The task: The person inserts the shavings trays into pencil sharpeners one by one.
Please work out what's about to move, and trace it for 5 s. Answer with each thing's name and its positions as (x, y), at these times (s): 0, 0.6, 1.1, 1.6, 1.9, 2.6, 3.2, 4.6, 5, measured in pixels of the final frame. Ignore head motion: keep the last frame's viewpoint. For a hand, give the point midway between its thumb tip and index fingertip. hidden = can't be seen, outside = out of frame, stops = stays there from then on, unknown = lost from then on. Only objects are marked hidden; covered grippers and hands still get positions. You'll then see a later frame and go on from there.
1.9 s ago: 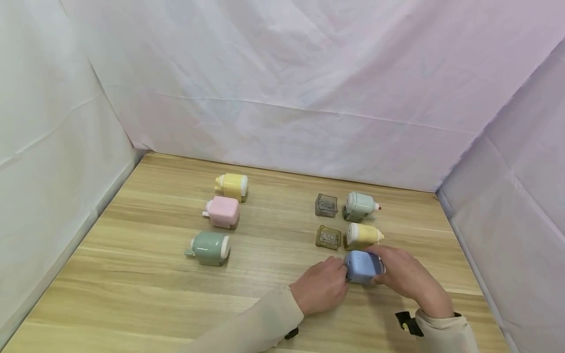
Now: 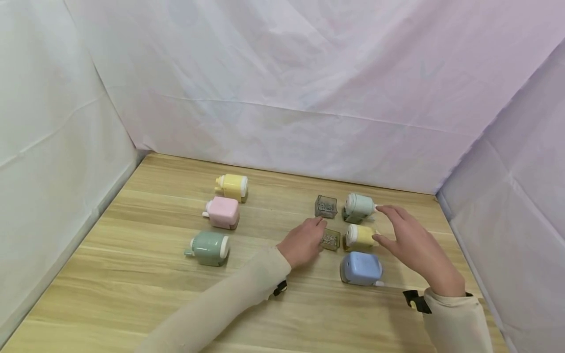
yellow-tinted shavings tray: (329, 239) (329, 239) (328, 237) (334, 237) (338, 239) (340, 238) (342, 238) stops
left hand: (325, 236) (323, 237) (324, 237) (328, 237) (335, 239) (340, 238) (341, 230) (336, 248) (337, 247)
right hand: (376, 224) (375, 225) (371, 232) (369, 238) stops

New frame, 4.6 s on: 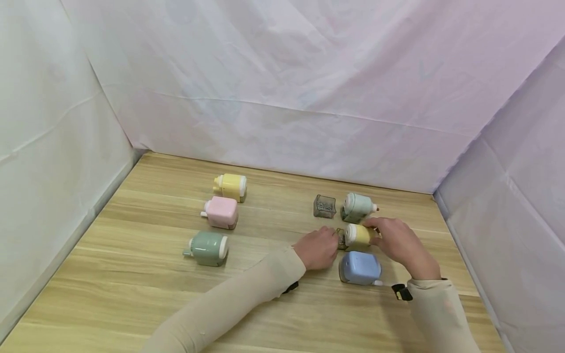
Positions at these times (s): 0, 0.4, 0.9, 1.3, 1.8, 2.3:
left hand: (335, 248) (336, 247) (341, 246) (340, 245) (331, 235) (328, 206)
right hand: (366, 237) (367, 238) (366, 238) (366, 237) (364, 236) (364, 210)

